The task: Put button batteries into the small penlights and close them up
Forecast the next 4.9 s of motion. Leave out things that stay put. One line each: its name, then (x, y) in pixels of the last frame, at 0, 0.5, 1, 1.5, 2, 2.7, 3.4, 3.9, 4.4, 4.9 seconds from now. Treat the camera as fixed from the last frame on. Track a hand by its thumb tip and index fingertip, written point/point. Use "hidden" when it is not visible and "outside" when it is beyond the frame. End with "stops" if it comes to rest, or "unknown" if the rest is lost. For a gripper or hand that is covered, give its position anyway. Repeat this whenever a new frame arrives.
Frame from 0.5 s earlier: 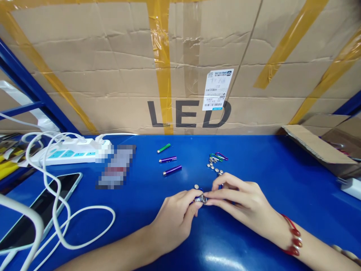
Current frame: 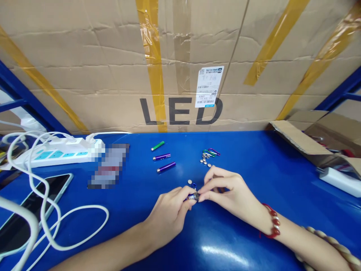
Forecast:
blue penlight: (191, 197) (190, 201) (189, 198) (189, 196) (175, 183) (177, 188) (177, 189) (180, 195) stops
blue carabiner clip: (193, 186) (193, 186) (193, 186) (193, 190) (192, 194) (191, 195) (194, 193) (195, 198) (196, 198) (198, 196)
left hand: (191, 197)/(193, 206) (191, 199)/(193, 202) (193, 198)/(200, 194) (193, 198)/(199, 193) (184, 176)/(186, 184) (190, 184)/(182, 193) (189, 185)/(184, 197) (191, 189)/(185, 201) (191, 190)/(186, 203) (194, 192)/(188, 204)
right hand: (199, 195)/(199, 195) (198, 202)/(199, 201) (197, 198)/(201, 201) (197, 194)/(203, 197) (200, 196)/(194, 196) (197, 202)/(195, 200) (198, 198)/(188, 187) (197, 203)/(192, 196) (199, 203)/(199, 200) (198, 199)/(197, 201)

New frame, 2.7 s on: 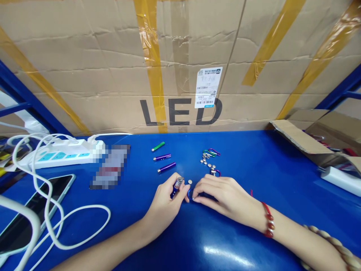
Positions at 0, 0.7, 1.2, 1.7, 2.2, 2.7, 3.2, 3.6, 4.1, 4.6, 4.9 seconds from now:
blue penlight: (177, 187) (176, 189) (179, 193) (179, 193) (182, 194) (188, 194) (188, 195) (188, 196) (182, 191) (190, 185) (220, 147)
blue carabiner clip: (191, 195) (193, 193) (195, 197) (195, 197) (198, 196) (201, 182) (199, 186) (199, 186) (196, 184) (209, 184) (232, 152)
left hand: (189, 184)/(182, 193) (189, 185)/(183, 197) (190, 189)/(185, 201) (191, 190)/(185, 202) (193, 191)/(187, 203) (195, 193)/(192, 202) (197, 197)/(192, 204) (196, 195)/(192, 203) (193, 190)/(190, 188) (190, 191)/(186, 183) (176, 178)/(181, 172)
right hand: (196, 201)/(195, 199) (198, 198)/(188, 187) (196, 203)/(192, 196) (198, 202)/(198, 199) (198, 199)/(197, 200) (204, 188)/(200, 180) (201, 192)/(196, 183) (201, 194)/(196, 185) (200, 191)/(190, 180) (200, 185)/(193, 181) (224, 150)/(224, 146)

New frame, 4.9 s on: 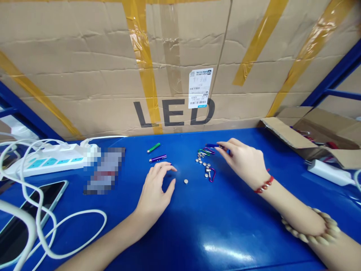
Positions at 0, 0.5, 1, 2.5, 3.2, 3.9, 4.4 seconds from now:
blue penlight: (213, 146) (224, 148) stops
blue carabiner clip: (226, 150) hidden hidden (226, 160) stops
purple penlight: (168, 164) (168, 165) (170, 175) (190, 196) (190, 198) (187, 190) (187, 188)
silver button battery: hidden hidden (205, 163) (195, 186) (193, 191) hidden hidden
left hand: (172, 178)/(176, 172) (167, 176)/(173, 171) (172, 175)/(178, 165) (197, 202)/(192, 198) (196, 203)/(193, 198) (192, 193)/(188, 194) (191, 191)/(188, 193)
right hand: (218, 148)/(218, 145) (226, 155)/(225, 156) (215, 162)/(209, 163) (199, 188)/(196, 186) (198, 199)/(193, 195) (210, 163)/(203, 164) (207, 168)/(204, 170)

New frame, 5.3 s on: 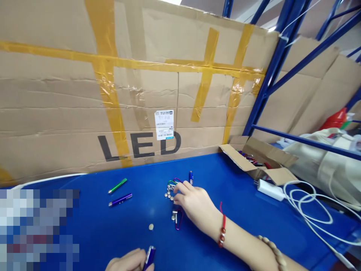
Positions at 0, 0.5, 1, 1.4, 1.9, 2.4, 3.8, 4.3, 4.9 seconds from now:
purple penlight: hidden hidden (146, 252) (144, 252) (141, 242) (133, 246) (121, 230) (122, 228) (125, 228)
purple carabiner clip: (178, 220) (178, 220) (178, 220) (178, 220) (178, 220) (178, 220) (178, 220) (178, 220) (172, 211)
silver button battery: (172, 199) (158, 226) (150, 244) (146, 246) hidden hidden hidden hidden hidden
right hand: (175, 199)/(177, 201) (163, 223)/(156, 224) (156, 246)/(151, 244) (153, 258)/(148, 247) (172, 198)/(168, 198) (171, 200)/(170, 200) (151, 233)/(143, 224) (156, 238)/(154, 215) (167, 223)/(165, 209)

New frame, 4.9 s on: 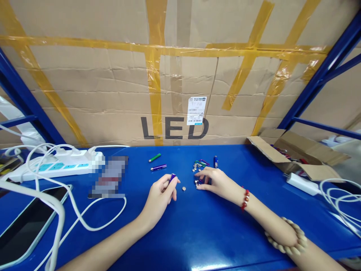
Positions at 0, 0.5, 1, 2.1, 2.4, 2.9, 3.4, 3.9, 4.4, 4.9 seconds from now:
purple penlight: (171, 179) (169, 179) (169, 181) (162, 181) (164, 183) (167, 187) (169, 189) stops
purple carabiner clip: (201, 181) (203, 179) (198, 168) (178, 180) (178, 184) (180, 188) (182, 183) (181, 181) (185, 175) (183, 176)
silver penlight end cap: (197, 182) (197, 178) (194, 172) (171, 181) (172, 182) (174, 184) (176, 185) (178, 187) (176, 185) (178, 183)
left hand: (179, 176)/(179, 183) (178, 174)/(173, 189) (175, 178)/(177, 193) (171, 176)/(169, 183) (173, 179)/(169, 184) (174, 183)/(171, 188) (177, 186)/(172, 190) (180, 186)/(173, 191) (179, 183)/(172, 187) (181, 186)/(174, 191)
right hand: (197, 187)/(195, 178) (203, 181)/(198, 180) (194, 176)/(198, 177) (181, 185)/(175, 176) (178, 191)/(174, 181) (179, 191)/(179, 187) (182, 185)/(181, 182) (184, 182)/(181, 176) (186, 179)/(186, 176) (182, 181)/(178, 182)

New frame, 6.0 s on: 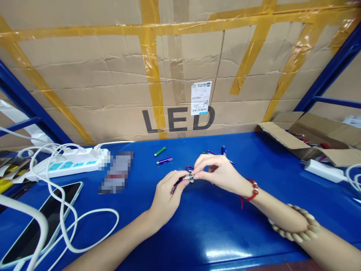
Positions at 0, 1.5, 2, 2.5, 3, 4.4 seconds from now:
left hand: (187, 179)/(191, 177) (188, 181)/(194, 177) (187, 180)/(193, 177) (187, 180)/(192, 179) (188, 184)/(186, 187) (192, 186)/(192, 190)
right hand: (193, 177)/(193, 177) (192, 183)/(200, 183) (187, 183)/(196, 182) (193, 178)/(190, 177) (189, 181)/(192, 181) (193, 184)/(194, 182)

